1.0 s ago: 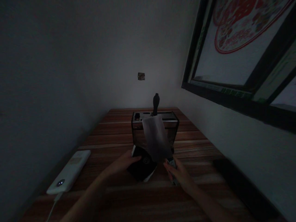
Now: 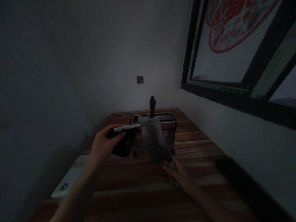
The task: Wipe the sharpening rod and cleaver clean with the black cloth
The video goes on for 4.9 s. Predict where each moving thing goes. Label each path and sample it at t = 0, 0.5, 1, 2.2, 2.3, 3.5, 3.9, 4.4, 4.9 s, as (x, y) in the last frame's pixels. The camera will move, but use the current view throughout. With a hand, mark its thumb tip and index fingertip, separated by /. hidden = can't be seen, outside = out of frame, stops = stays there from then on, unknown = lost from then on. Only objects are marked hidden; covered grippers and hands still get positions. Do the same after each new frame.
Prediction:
black cloth: (124, 140) (156, 147) (157, 153) (150, 134) (145, 126) (161, 161) (160, 160) (156, 149) (143, 125)
left hand: (126, 132)/(125, 127) (160, 157)/(167, 142) (166, 168)/(173, 152) (158, 143)/(164, 130) (156, 134)/(160, 121) (171, 175)/(176, 159) (171, 174)/(176, 160) (167, 162)/(172, 146) (155, 131)/(158, 119)
right hand: (164, 166)/(165, 165) (164, 165)/(163, 162) (166, 168)/(164, 160) (162, 167)/(163, 161) (163, 167)/(163, 164) unknown

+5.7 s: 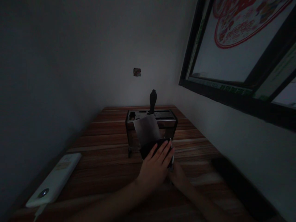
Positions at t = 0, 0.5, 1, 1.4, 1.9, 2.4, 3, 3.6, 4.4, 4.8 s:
black cloth: (157, 153) (160, 159) (160, 159) (157, 152) (141, 125) (139, 123) (153, 144) (162, 163) (151, 139) (138, 122)
left hand: (170, 164)/(175, 150) (173, 172)/(178, 157) (174, 173)/(179, 158) (169, 165)/(176, 150) (154, 134)/(159, 120) (149, 133)/(154, 119) (162, 155)/(169, 144) (171, 174)/(179, 163) (161, 152)/(170, 139) (150, 131)/(153, 116)
right hand: (163, 168)/(160, 159) (165, 169)/(163, 154) (165, 169)/(163, 154) (162, 168)/(160, 158) (161, 165)/(161, 164) (162, 167)/(161, 165) (162, 167)/(160, 161) (165, 171)/(164, 157) (162, 166)/(161, 160) (161, 165)/(162, 165)

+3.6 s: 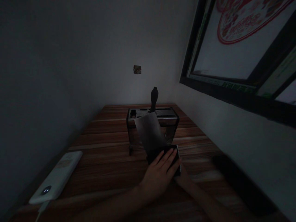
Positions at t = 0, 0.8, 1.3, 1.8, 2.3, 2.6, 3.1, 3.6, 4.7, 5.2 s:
black cloth: (164, 160) (152, 137) (139, 120) (143, 125) (154, 144) (161, 157) (161, 157) (154, 144) (145, 126) (160, 153)
left hand: (172, 171)/(181, 160) (162, 149)/(171, 136) (152, 129)/(155, 113) (153, 135)/(159, 120) (164, 157)/(169, 142) (170, 169)/(176, 155) (170, 169)/(177, 156) (164, 156)/(171, 141) (155, 136)/(161, 123) (169, 164)/(175, 150)
right hand: (166, 168)/(165, 155) (163, 164)/(162, 158) (162, 162)/(163, 163) (163, 164)/(163, 162) (165, 165)/(163, 161) (166, 167)/(163, 154) (167, 167)/(164, 154) unknown

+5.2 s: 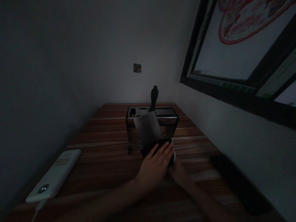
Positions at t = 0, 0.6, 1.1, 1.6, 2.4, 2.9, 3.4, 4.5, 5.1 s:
black cloth: (159, 152) (161, 157) (159, 153) (149, 131) (140, 119) (150, 137) (160, 157) (149, 130) (140, 119)
left hand: (168, 163)/(174, 150) (170, 168)/(177, 155) (170, 165)/(175, 151) (159, 142)/(167, 128) (152, 128)/(157, 114) (159, 148)/(167, 135) (170, 169)/(178, 157) (159, 141)/(166, 127) (152, 128)/(157, 113)

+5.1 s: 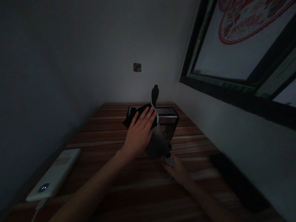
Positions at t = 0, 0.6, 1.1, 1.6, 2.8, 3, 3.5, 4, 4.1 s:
black cloth: (141, 118) (148, 130) (161, 158) (159, 153) (139, 118) (147, 126) (160, 156) (160, 154) (158, 152)
left hand: (152, 127)/(158, 113) (157, 142)/(164, 128) (170, 169)/(178, 158) (169, 164)/(176, 152) (151, 127)/(156, 113) (156, 136)/(163, 123) (168, 165)/(176, 154) (168, 164)/(176, 152) (167, 161)/(175, 149)
right hand: (162, 161)/(162, 160) (162, 161)/(162, 159) (166, 167)/(164, 154) (165, 165)/(162, 155) (162, 161)/(162, 161) (162, 162)/(162, 160) (165, 166)/(163, 154) stops

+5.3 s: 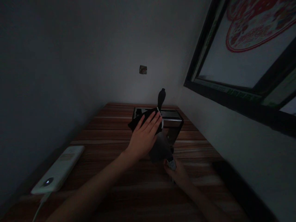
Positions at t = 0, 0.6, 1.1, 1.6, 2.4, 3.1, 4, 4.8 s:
black cloth: (146, 122) (158, 148) (159, 150) (160, 152) (143, 120) (151, 130) (163, 158) (149, 124)
left hand: (156, 133)/(162, 118) (167, 159)/(175, 148) unknown
right hand: (164, 165)/(164, 163) (166, 167)/(164, 159) (167, 169)/(165, 157) (166, 168)/(164, 159) (164, 165)/(164, 164) (164, 165)/(164, 163) (168, 170)/(165, 159) (164, 164)/(164, 163)

